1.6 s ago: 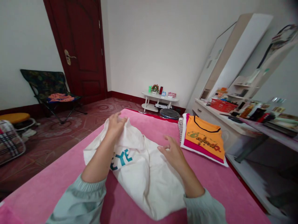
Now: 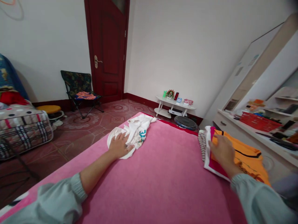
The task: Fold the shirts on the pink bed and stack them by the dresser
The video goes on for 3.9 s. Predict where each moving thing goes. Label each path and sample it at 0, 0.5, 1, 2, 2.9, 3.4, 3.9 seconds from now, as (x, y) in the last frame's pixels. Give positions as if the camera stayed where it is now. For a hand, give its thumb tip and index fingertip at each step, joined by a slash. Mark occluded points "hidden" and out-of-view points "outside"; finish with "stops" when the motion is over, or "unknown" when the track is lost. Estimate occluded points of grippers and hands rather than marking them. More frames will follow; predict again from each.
white shirt with teal lettering: (134, 134) (133, 150) stops
orange shirt with black trim: (242, 159) (215, 173) (176, 193) (165, 173) (178, 208) (150, 115) (139, 124)
magenta shirt: (216, 165) (216, 165) (216, 165) (216, 165) (216, 165) (216, 165) (244, 162)
left hand: (133, 145)/(130, 134) (133, 144)/(129, 134) (150, 163)/(154, 148) (111, 123)/(111, 125) (155, 201)/(165, 194) (151, 112)/(152, 107) (144, 139)/(144, 131)

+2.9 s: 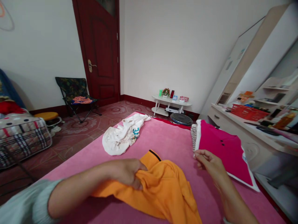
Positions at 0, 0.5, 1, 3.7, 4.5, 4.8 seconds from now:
orange shirt with black trim: (156, 187) (138, 112) (130, 123) stops
magenta shirt: (223, 151) (223, 151) (220, 146) (161, 177) (154, 191) (153, 186)
left hand: (141, 186)/(151, 180) (140, 111)/(141, 106) (137, 137)/(137, 129) (142, 173)/(145, 164) (127, 190)/(139, 167) (110, 179)/(114, 178)
right hand: (195, 152)/(196, 153) (205, 153)/(205, 152) (223, 155)/(227, 154) (186, 186)/(186, 179) (188, 185)/(184, 178) (215, 200)/(223, 205)

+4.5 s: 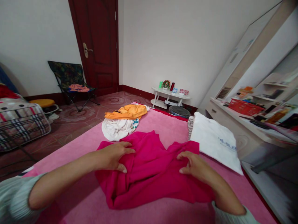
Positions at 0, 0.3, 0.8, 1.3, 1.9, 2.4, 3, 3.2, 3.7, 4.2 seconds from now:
magenta shirt: (151, 169) (151, 165) (148, 170) (127, 99) (123, 117) (126, 116) stops
white shirt with blue print: (215, 141) (215, 141) (215, 141) (215, 141) (210, 138) (178, 156) (179, 166) (173, 164) (160, 163) (157, 163)
left hand: (126, 170)/(137, 151) (111, 160)/(114, 159) (103, 179)/(115, 171) (119, 114)/(124, 105) (125, 133)/(129, 125) (131, 129)/(133, 123) (171, 172)/(174, 169) (146, 135)/(143, 138) (131, 136)/(133, 132) (130, 118)/(128, 121)
right hand: (181, 168)/(179, 162) (204, 178)/(210, 182) (194, 183)/(193, 181) (188, 110)/(190, 105) (218, 138)/(221, 142) (148, 189)/(148, 187) (192, 158)/(194, 159) (193, 154)/(194, 154) (185, 161)/(183, 161) (179, 160)/(179, 156)

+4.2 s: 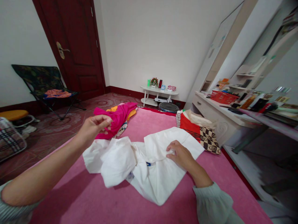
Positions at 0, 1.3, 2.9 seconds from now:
white shirt with blue print: (147, 162) (142, 142) (121, 117)
left hand: (113, 121)/(111, 124) (102, 127)/(105, 126) (112, 122)/(114, 116)
right hand: (169, 155)/(168, 151) (185, 139)/(188, 131) unknown

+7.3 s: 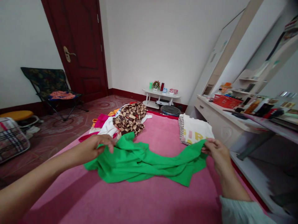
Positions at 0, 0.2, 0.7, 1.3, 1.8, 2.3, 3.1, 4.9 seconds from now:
green shirt: (144, 162) (143, 163) (132, 155) (127, 116) (149, 115) stops
white shirt with yellow and pink letters: (198, 131) (198, 131) (198, 131) (197, 133) (189, 127) (159, 161) (162, 151) (127, 111)
left hand: (109, 149)/(114, 154) (127, 161)/(137, 143) (111, 151)/(112, 148) (123, 124)/(121, 115) (124, 125)/(121, 115) (150, 168)/(155, 151) (91, 122)/(91, 124) (122, 113)/(124, 110)
right hand: (202, 141)/(205, 140) (180, 162)/(180, 143) (174, 149)/(172, 148) (203, 139)/(205, 140) (175, 142)/(177, 145) (171, 155)/(171, 147) (233, 143)/(231, 139) (183, 118)/(187, 115)

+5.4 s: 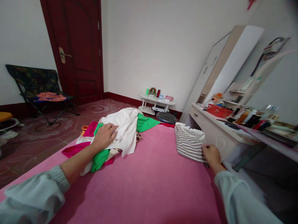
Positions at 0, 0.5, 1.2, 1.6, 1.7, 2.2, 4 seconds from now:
brown striped shirt: (190, 143) (147, 180) (160, 190) (154, 216) (150, 213) (136, 125) (115, 123)
white shirt with black dots and drawings: hidden (200, 153) (200, 153) (200, 153) (200, 153) (200, 153) (152, 177)
left hand: (117, 132)/(118, 127) (137, 148)/(142, 140) (121, 193)/(121, 191) (111, 219)/(118, 195) outside/(118, 192) (105, 124)/(102, 122) (133, 188)/(138, 167)
right hand: (202, 144)/(202, 146) (149, 214)/(150, 216) (199, 171)/(205, 176) (196, 208)/(185, 178) (197, 215)/(185, 185) (181, 120)/(178, 115) unknown

